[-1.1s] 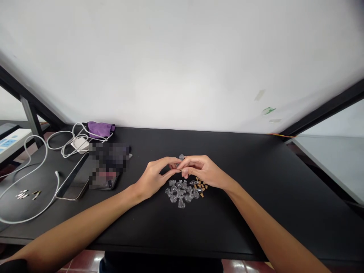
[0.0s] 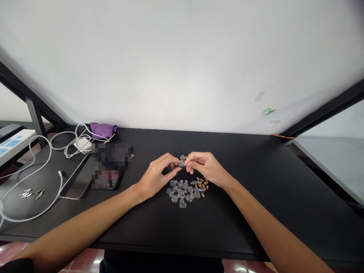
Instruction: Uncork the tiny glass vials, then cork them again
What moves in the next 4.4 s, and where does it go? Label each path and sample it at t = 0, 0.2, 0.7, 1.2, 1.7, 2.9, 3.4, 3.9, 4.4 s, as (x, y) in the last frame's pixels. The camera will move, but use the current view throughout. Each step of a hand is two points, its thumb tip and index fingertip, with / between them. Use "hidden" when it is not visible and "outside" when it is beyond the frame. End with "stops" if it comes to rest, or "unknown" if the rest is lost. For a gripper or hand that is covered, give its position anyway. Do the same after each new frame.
tiny glass vial: (181, 164) (181, 164) (175, 161) stops
small cork stopper: (185, 164) (183, 163) (178, 161) stops
left hand: (180, 169)/(181, 164) (179, 168)/(180, 164) (180, 169)/(177, 172) (179, 174)/(175, 174) (176, 172)/(180, 169) (178, 172)/(182, 169) (179, 173)/(183, 170) (180, 174)/(185, 174) (178, 172)/(184, 166)
right hand: (185, 163)/(185, 166) (185, 161)/(185, 165) (186, 160)/(186, 163) (183, 172)/(183, 174) (189, 167)/(186, 166) (190, 170)/(192, 170) (184, 170)/(186, 170) (183, 175)/(187, 173) (183, 170)/(181, 173)

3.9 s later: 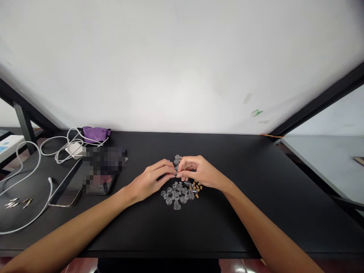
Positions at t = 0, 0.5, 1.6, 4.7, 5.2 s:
tiny glass vial: (175, 174) (174, 170) hidden (184, 167) (184, 167)
left hand: (173, 176)/(178, 175) (172, 174)/(177, 168) (177, 189)/(182, 187) unknown
right hand: (176, 176)/(180, 174) (176, 172)/(175, 174) (181, 167)/(184, 173) (188, 151)/(188, 155) unknown

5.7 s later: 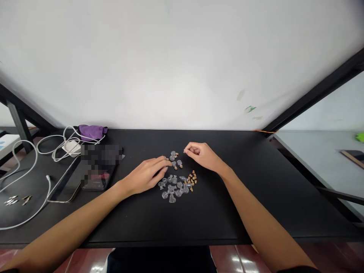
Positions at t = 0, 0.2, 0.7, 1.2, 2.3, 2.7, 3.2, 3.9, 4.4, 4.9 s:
tiny glass vial: hidden hidden hidden (169, 178) (167, 165) (168, 166) (168, 167) (168, 166) (178, 156) (182, 155)
small cork stopper: hidden hidden hidden (193, 173) (171, 164) (170, 166) (170, 168) hidden hidden hidden
left hand: (166, 169)/(173, 168) (169, 179)/(176, 177) (171, 181)/(175, 176) (170, 179)/(174, 176) (166, 168)/(168, 165) (166, 168)/(169, 166) (166, 169)/(170, 166) (167, 168)/(171, 160) (164, 165)/(168, 165) (166, 177)/(166, 176)
right hand: (184, 151)/(187, 156) (185, 162)/(190, 163) (186, 171)/(189, 171) (195, 172)/(195, 170) (172, 166)/(173, 163) (170, 169)/(171, 165) (170, 170)/(170, 167) (171, 173)/(168, 170) (178, 158)/(178, 159) (182, 155)/(183, 158)

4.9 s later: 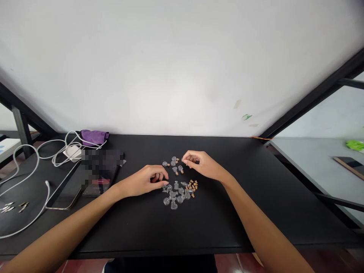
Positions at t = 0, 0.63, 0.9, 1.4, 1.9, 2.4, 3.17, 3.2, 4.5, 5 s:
left hand: (168, 182)/(167, 181) (162, 188)/(166, 187) (162, 187)/(166, 185) (165, 188)/(165, 186) (167, 183)/(165, 180) stops

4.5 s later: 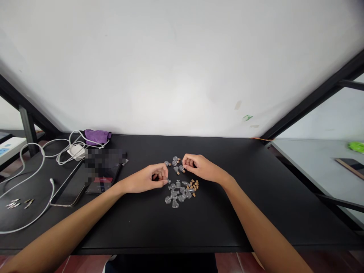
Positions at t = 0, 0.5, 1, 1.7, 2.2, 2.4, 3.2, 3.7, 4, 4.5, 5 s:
tiny glass vial: (168, 181) (169, 182) (170, 183) (170, 183) (170, 183) (170, 184) (169, 180) (168, 178) (168, 175) (168, 171) (167, 168)
left hand: (168, 181)/(166, 180) (169, 181)/(168, 180) (171, 182)/(169, 181) (171, 182)/(169, 182) (171, 182)/(169, 182) (170, 183)/(169, 182) (168, 180)/(168, 179) (168, 177)/(167, 178) (168, 174)/(167, 174) (168, 173)/(166, 171) (166, 171)/(165, 170)
right hand: (183, 165)/(186, 168) (184, 166)/(186, 168) (184, 167)/(186, 168) (184, 167)/(184, 167) (184, 167)/(184, 167) (184, 167)/(184, 167) (184, 165)/(183, 166) (184, 164)/(184, 165) (183, 163)/(184, 165) (186, 155)/(192, 162) (188, 149)/(194, 158)

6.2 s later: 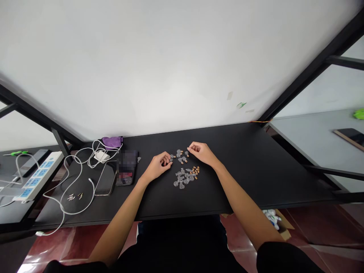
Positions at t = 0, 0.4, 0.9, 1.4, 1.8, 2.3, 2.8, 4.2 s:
left hand: (173, 163)/(171, 161) (172, 163)/(171, 161) (172, 163)/(171, 161) (171, 162)/(172, 161) (173, 162)/(174, 162) (172, 164)/(172, 164) (173, 164)/(174, 164) (179, 165)/(182, 163)
right hand: (188, 148)/(191, 152) (194, 154)/(196, 158) (194, 167)/(194, 169) (194, 165)/(196, 169) (195, 163)/(197, 167) (199, 158)/(200, 161) (205, 159)/(203, 158) (190, 161)/(189, 162)

